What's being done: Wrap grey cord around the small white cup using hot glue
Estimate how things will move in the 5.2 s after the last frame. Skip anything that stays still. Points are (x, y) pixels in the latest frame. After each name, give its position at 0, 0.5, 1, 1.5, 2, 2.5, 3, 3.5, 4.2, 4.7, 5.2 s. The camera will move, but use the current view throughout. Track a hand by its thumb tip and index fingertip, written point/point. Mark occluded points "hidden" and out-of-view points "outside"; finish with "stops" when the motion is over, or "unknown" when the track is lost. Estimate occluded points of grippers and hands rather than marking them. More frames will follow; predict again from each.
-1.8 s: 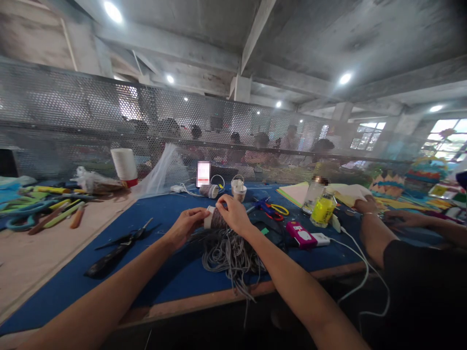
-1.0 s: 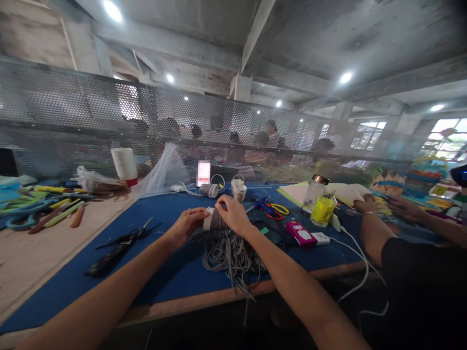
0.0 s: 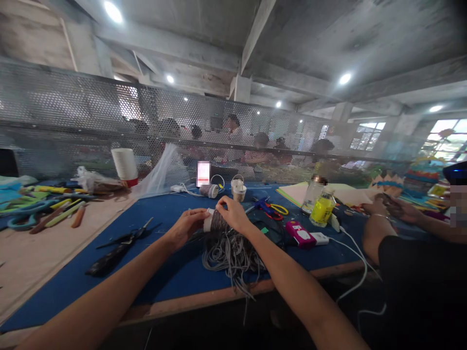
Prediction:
small white cup wrapped in cord: (216, 221) (217, 220) (217, 219) (217, 218) (217, 218) (217, 217) (217, 215) (219, 213) (217, 211) stops
blue hot glue gun: (262, 203) (262, 203) (262, 203) (262, 203) (262, 203) (262, 203) (262, 203) (263, 203) (265, 198) (270, 184) (236, 198)
left hand: (211, 215)/(213, 216) (211, 216)/(214, 216) (210, 214)/(214, 215) (210, 213)/(215, 213) (209, 214)/(216, 212) (209, 213)/(215, 211) (209, 214)/(213, 210) (209, 213)/(213, 210) (208, 212)/(211, 208) stops
right hand: (219, 205)/(218, 206) (219, 205)/(219, 206) (219, 204)/(220, 207) (219, 202)/(219, 205) (219, 201)/(219, 205) (220, 202)/(220, 204) (231, 199)/(230, 203) (264, 208)/(269, 203) (267, 202)/(271, 199) (265, 186)/(264, 191) (234, 207)/(232, 204)

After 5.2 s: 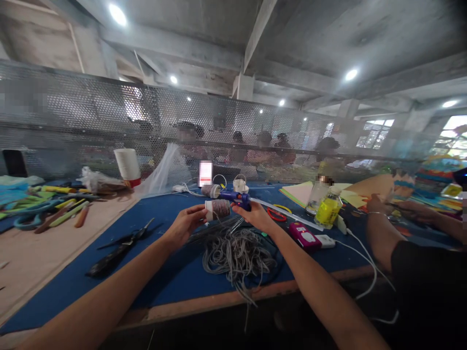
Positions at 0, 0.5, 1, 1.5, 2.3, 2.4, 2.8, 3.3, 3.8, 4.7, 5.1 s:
blue hot glue gun: (237, 199) (233, 207) (233, 207) (233, 207) (234, 207) (234, 208) (234, 209) (234, 209) (234, 208) (272, 188) (274, 199)
right hand: (235, 208)/(233, 205) (231, 216)/(231, 209) (231, 217)/(231, 211) (231, 217)/(231, 210) (231, 218)/(231, 210) (231, 218)/(231, 211) (230, 219)/(232, 213) (231, 220)/(232, 215) (231, 218)/(232, 212) (270, 194)/(274, 191) (276, 208)/(280, 202)

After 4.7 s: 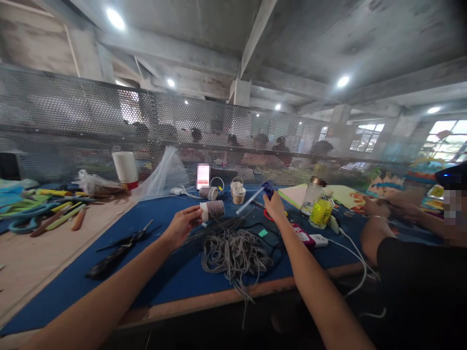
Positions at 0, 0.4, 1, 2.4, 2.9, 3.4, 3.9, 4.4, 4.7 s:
small white cup wrapped in cord: (212, 210) (213, 210) (212, 209) (218, 218) (222, 221) stops
blue hot glue gun: (268, 190) (270, 200) hidden (265, 206) stops
left hand: (204, 211)/(205, 208) (203, 211)/(205, 207) (204, 211)/(206, 207) (213, 220)/(218, 217) stops
right hand: (266, 196)/(270, 193) (273, 209)/(276, 204) (250, 205)/(248, 202) (214, 205)/(213, 206) (220, 202)/(221, 204) (224, 201)/(224, 203) (227, 201)/(226, 203) stops

